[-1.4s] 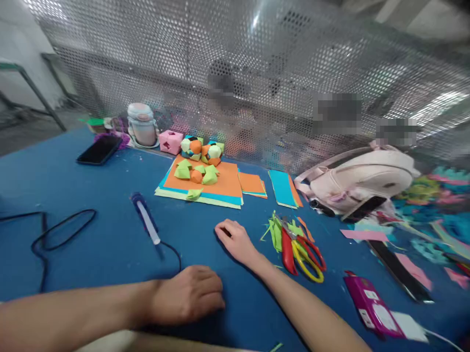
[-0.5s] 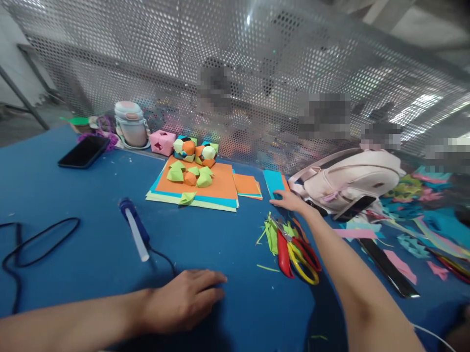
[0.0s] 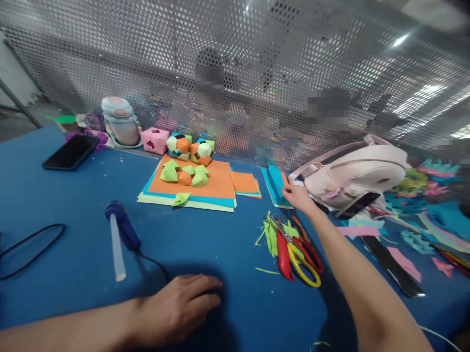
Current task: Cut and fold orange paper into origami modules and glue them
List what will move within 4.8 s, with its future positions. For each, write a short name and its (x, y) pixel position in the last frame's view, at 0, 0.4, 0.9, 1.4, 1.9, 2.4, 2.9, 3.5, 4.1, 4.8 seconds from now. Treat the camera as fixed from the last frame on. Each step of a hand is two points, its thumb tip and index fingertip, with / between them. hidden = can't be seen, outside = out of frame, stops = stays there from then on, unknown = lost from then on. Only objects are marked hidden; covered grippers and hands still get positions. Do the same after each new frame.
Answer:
blue paper sheet: (275, 183) (276, 181) (279, 175) (271, 174) (272, 178) (272, 177) (276, 177) (271, 181) (275, 189) (215, 261)
light green paper sheet: hidden hidden (280, 191) (266, 183) (266, 185) stops
left hand: (205, 304)/(220, 305) (204, 303)/(219, 305) (204, 301)/(218, 303) (203, 299)/(220, 302) (204, 299)/(219, 305) (203, 297)/(219, 304) (201, 299)/(219, 304) (204, 303)/(216, 307) (203, 301)/(216, 306) (208, 251)/(216, 237)
right hand: (280, 190)/(281, 185) (274, 196)/(280, 196) (285, 191)/(288, 188) (274, 194)/(277, 190) (272, 200)/(274, 195) (274, 200)/(276, 195) (272, 191)/(281, 199) (277, 199)/(277, 200) (284, 187)/(287, 197) unknown

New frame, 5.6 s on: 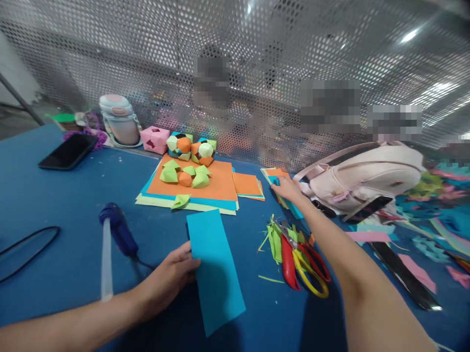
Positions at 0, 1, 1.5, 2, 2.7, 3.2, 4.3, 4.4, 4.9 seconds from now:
blue paper sheet: (215, 269) (170, 291) (166, 322) (178, 306) (192, 312) (196, 321) (213, 299) (229, 293) (309, 189)
left hand: (208, 258)/(217, 245) (198, 258)/(200, 238) (194, 285)/(207, 263) (196, 278)/(207, 256) (204, 264)/(200, 268) (206, 264)/(197, 270) (207, 264)/(208, 256) (208, 272)/(213, 262) (213, 277)/(217, 278)
right hand: (271, 184)/(275, 179) (222, 246)/(222, 229) (192, 208)/(179, 199) (198, 203)/(193, 190) (221, 261)/(224, 264) (230, 259)/(233, 259) (229, 259)/(229, 257) (243, 256)/(241, 256) (303, 176)/(301, 177)

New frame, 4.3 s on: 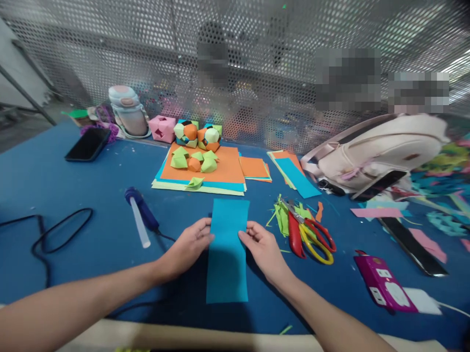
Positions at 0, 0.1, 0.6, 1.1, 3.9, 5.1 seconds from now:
blue paper sheet: (228, 250) (240, 246) (309, 168) (294, 174) (283, 176) (283, 176)
orange paper sheet: (292, 159) (292, 159) (292, 159) (292, 159) hidden (224, 238)
left hand: (220, 234)/(220, 229) (221, 240)/(225, 234) (226, 244)/(229, 248) (224, 244)/(228, 247) (227, 244)/(228, 250) (217, 226)/(223, 224)
right hand: (239, 231)/(239, 230) (251, 227)/(249, 228) (310, 156)/(308, 157) (287, 169)/(292, 166) unknown

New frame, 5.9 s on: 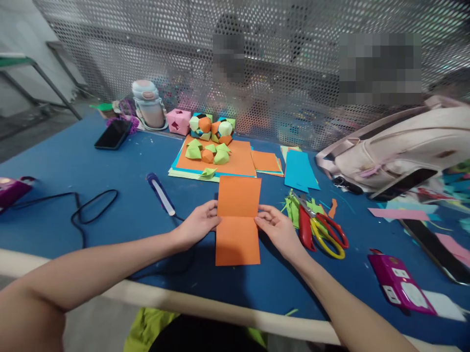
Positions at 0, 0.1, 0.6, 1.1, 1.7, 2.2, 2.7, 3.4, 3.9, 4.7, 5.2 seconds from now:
orange paper sheet: (238, 219) (237, 218) (237, 221) (240, 225) (241, 222) (240, 235) (239, 247) (235, 235) (233, 234) (236, 224) (250, 213)
left hand: (229, 220)/(231, 208) (228, 217)/(228, 208) (227, 214)/(228, 211) (226, 216)/(229, 212) (228, 220)/(229, 212) (229, 222)/(230, 214) (226, 220)/(234, 221) (232, 219)/(232, 215) (232, 217)/(230, 211) (225, 208)/(230, 204) (227, 219)/(227, 200)
right hand: (255, 217)/(255, 208) (253, 218)/(253, 210) (253, 220)/(251, 215) (257, 221)/(254, 208) (256, 225)/(255, 210) (256, 225)/(255, 221) (253, 230)/(251, 223) (257, 229)/(253, 214) (256, 228)/(252, 213) (262, 219)/(260, 212) (261, 220)/(260, 221)

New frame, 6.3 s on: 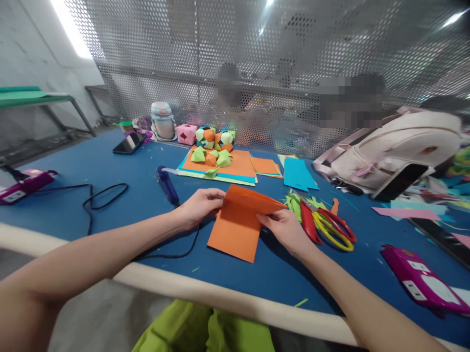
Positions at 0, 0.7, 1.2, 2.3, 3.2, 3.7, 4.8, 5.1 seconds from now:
orange paper sheet: (240, 221) (238, 230) (241, 217) (246, 237) (239, 212) (241, 212) (251, 213) (244, 219)
left hand: (231, 204)/(231, 202) (230, 209)/(232, 201) (235, 214)/(235, 199) (238, 228)/(243, 213) (228, 214)/(229, 185) (234, 217)/(234, 189) (236, 224)/(234, 202) (230, 225)/(232, 200)
right hand: (257, 216)/(251, 209) (254, 215)/(250, 213) (255, 210)/(256, 213) (259, 204)/(257, 215) (311, 215)/(305, 213) (324, 224)/(320, 221) (259, 233)/(266, 241) (303, 223)/(299, 223)

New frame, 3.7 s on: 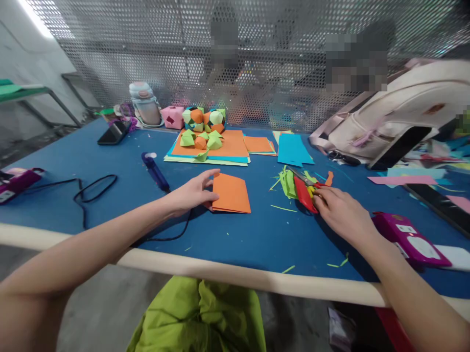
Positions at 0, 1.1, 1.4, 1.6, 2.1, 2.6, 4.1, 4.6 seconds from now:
orange paper sheet: (231, 194) (240, 194) (234, 200) (233, 199) (232, 200) (228, 207) (231, 211) (237, 208)
red utility knife: (303, 193) (303, 193) (303, 193) (302, 190) (309, 181) (291, 191) (282, 230) (303, 221)
left hand: (223, 199)/(223, 172) (225, 206)/(224, 185) (221, 207)/(223, 183) (220, 206)/(224, 186) (211, 201)/(228, 191) (211, 193)/(226, 181) (212, 192)/(225, 178) (218, 202)/(230, 184)
right hand: (315, 198)/(312, 195) (248, 212)/(256, 218) (292, 198)/(289, 199) (301, 201)/(304, 195) (323, 187)/(316, 183) (304, 188)/(298, 191) (286, 225)/(283, 223) (306, 215)/(303, 210)

